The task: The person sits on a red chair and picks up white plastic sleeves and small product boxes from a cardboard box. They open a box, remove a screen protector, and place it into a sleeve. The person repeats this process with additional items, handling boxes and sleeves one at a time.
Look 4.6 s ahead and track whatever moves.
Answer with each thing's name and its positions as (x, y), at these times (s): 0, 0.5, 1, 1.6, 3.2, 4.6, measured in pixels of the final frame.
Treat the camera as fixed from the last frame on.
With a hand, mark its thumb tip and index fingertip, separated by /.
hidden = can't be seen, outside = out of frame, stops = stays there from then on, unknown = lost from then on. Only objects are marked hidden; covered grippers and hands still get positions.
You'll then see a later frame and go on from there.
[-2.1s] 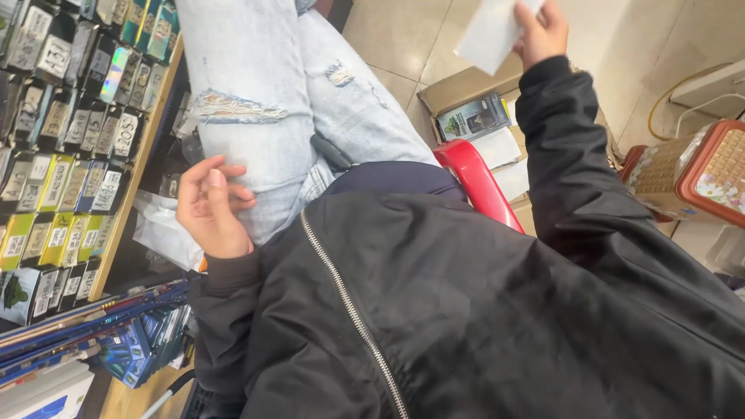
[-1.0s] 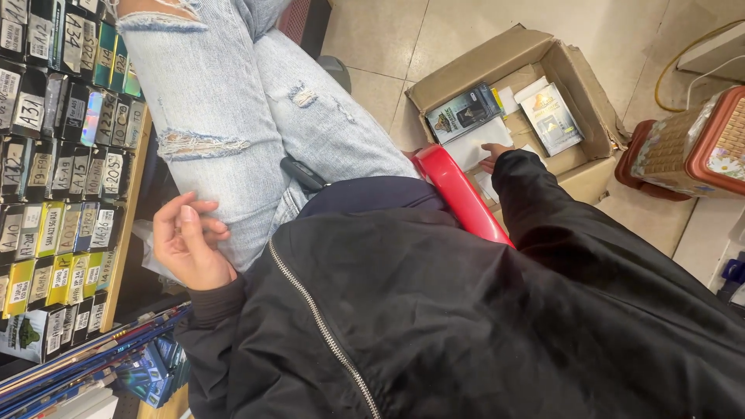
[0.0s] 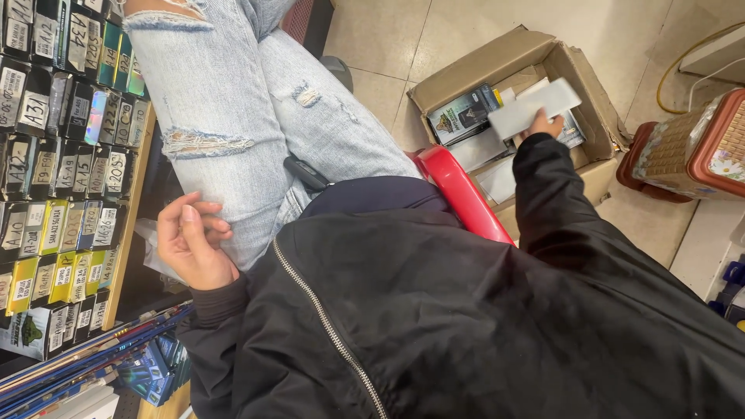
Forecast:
stack of white plastic sleeves: (533, 108) (439, 30) (318, 159) (306, 180) (304, 169) (309, 172)
single white plastic sleeve: (475, 151) (475, 151) (475, 151) (475, 151) (445, 48) hidden
black Super Glass screen protector box: (563, 128) (563, 128) (563, 128) (563, 128) hidden (550, 118)
left hand: (185, 208)/(195, 196) (217, 175)/(232, 150) (322, 150)/(339, 114) (306, 145)/(339, 132) (274, 122)/(302, 90) (298, 138)/(338, 111)
right hand: (542, 103)/(551, 108) outside (346, 138)/(342, 146) (496, 126)/(504, 123) (490, 30)/(512, 30) (533, 150)/(546, 142)

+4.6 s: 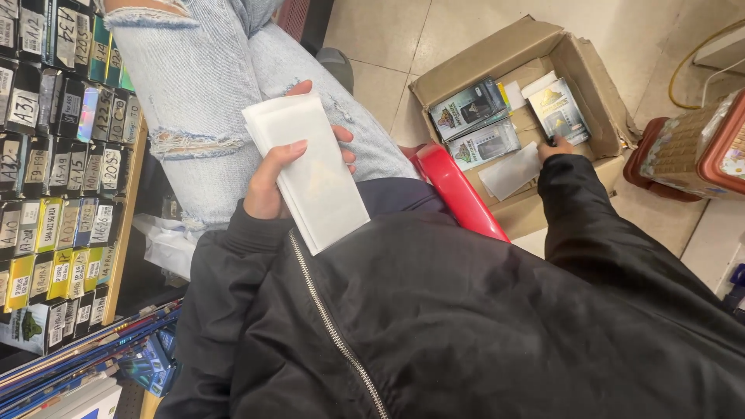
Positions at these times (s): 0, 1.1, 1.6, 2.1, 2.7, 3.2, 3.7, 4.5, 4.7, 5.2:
stack of white plastic sleeves: (307, 171) (311, 168) (309, 168) (310, 169) (297, 182) (45, 244) outside outside outside hidden
black Super Glass screen protector box: (559, 113) (553, 114) (549, 111) (536, 111) (555, 60) (162, 77) (107, 188) (121, 207) (117, 205) (77, 228)
left hand: (295, 136)/(338, 107) (299, 129)/(348, 107) (302, 134)/(328, 95) (299, 131)/(335, 101) (293, 147)/(331, 132) outside outside outside outside outside
right hand: (540, 145)/(553, 137) (554, 147)/(583, 134) (552, 137)/(581, 127) (539, 140)/(560, 135) (536, 87)/(552, 84) (209, 112)/(188, 48) (177, 198)/(101, 170) (198, 207)/(118, 203) (197, 207)/(116, 199) (182, 199)/(137, 170)

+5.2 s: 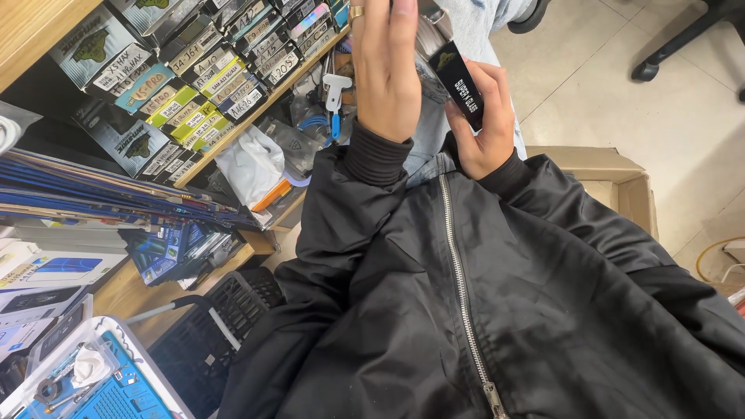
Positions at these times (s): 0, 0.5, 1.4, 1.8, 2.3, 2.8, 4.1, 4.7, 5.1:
black Super Glass screen protector box: (448, 70) (458, 59) (454, 59) (454, 57) (455, 59) (454, 60) (460, 59) (464, 61) (470, 61)
left hand: (404, 3)/outside (420, 2)/outside (414, 8)/outside (425, 7)/outside (444, 8)/(430, 14) (453, 19)/(426, 19) (418, 9)/outside (421, 9)/(458, 6) (446, 20)/(465, 14)
right hand: (455, 102)/(461, 63) (459, 97)/(468, 70) (462, 99)/(471, 77) (459, 99)/(469, 82) (458, 97)/(468, 79) (459, 97)/(466, 83) (468, 99)/(474, 81) (469, 102)/(478, 78) (472, 93)/(488, 62)

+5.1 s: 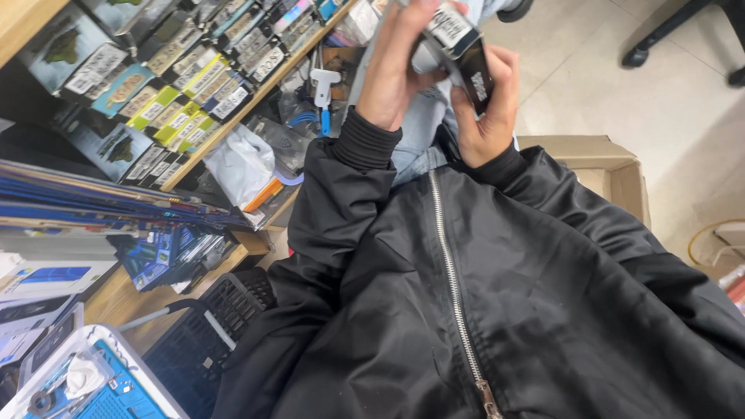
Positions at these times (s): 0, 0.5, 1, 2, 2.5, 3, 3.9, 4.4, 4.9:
black Super Glass screen protector box: (456, 52) (486, 50) (618, 122) hidden hidden hidden hidden hidden hidden
silver-black anti-static screen protector box: (114, 145) (114, 145) (114, 145) (114, 145) (114, 145) (114, 145) (103, 144) (117, 153) (101, 168)
left hand: (430, 9)/(450, 3) (470, 43)/(480, 26) (481, 34)/(489, 19) (480, 52)/(492, 23) (254, 48)/(267, 35) (151, 169)/(103, 139) (140, 172)/(122, 139) (161, 181)/(147, 166) (82, 174)/(35, 158)
right hand: (460, 85)/(475, 52) (555, 44)/(489, 49) (620, 129)/(614, 130) (548, 203)/(543, 214) (563, 130)/(556, 128) (524, 114)/(513, 116) (504, 102)/(496, 102) (506, 109)/(495, 110) (497, 105)/(489, 108)

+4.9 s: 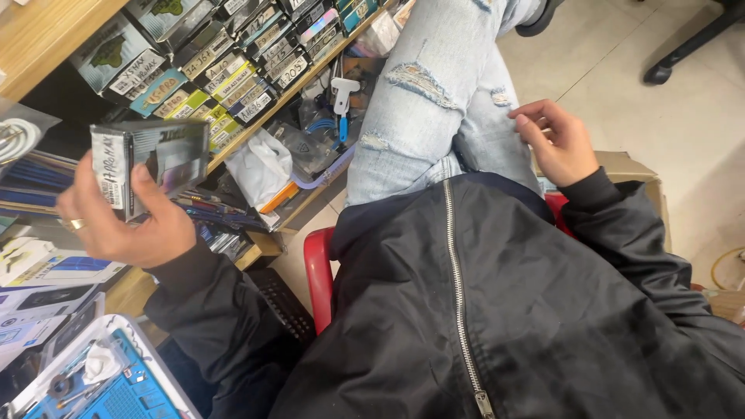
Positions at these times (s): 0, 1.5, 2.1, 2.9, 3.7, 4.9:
silver-black anti-static screen protector box: (151, 163) (411, 109) stops
left hand: (137, 167)/(98, 152) (442, 155)/(457, 88) (440, 155)/(457, 87) (442, 152)/(458, 87) (438, 147)/(456, 87) (439, 155)/(458, 88)
right hand: (520, 118)/(512, 120) (464, 126)/(459, 74) (458, 140)/(459, 77) (461, 134)/(460, 76) (470, 118)/(474, 75) (474, 107)/(484, 82)

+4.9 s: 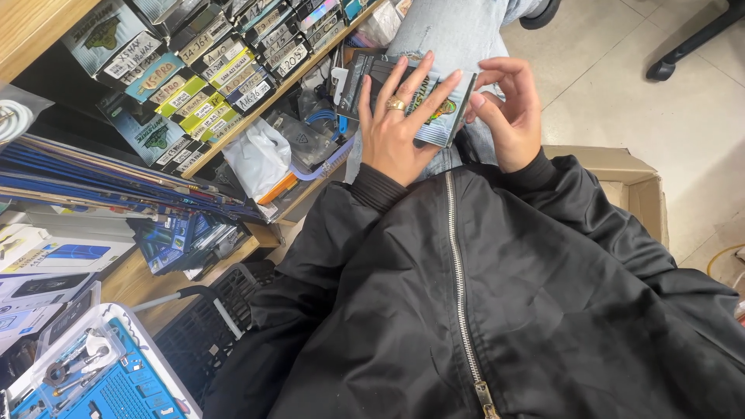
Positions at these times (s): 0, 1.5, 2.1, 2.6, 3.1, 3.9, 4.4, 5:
silver-black anti-static screen protector box: (407, 99) (406, 99) (406, 99) (406, 99) (403, 97) (401, 90) (399, 91) (477, 65)
left hand: (435, 147)/(454, 77) (433, 148)/(457, 79) (432, 145)/(457, 80) (444, 137)/(454, 79) (439, 135)/(448, 75) (435, 128)/(432, 66) (393, 131)/(368, 69) (494, 103)/(540, 30)
right hand: (471, 97)/(481, 72) (468, 106)/(477, 81) (464, 112)/(475, 80) (441, 149)/(457, 71) (435, 152)/(463, 67) (460, 119)/(486, 52) (465, 100)/(456, 74) (499, 74)/(479, 79)

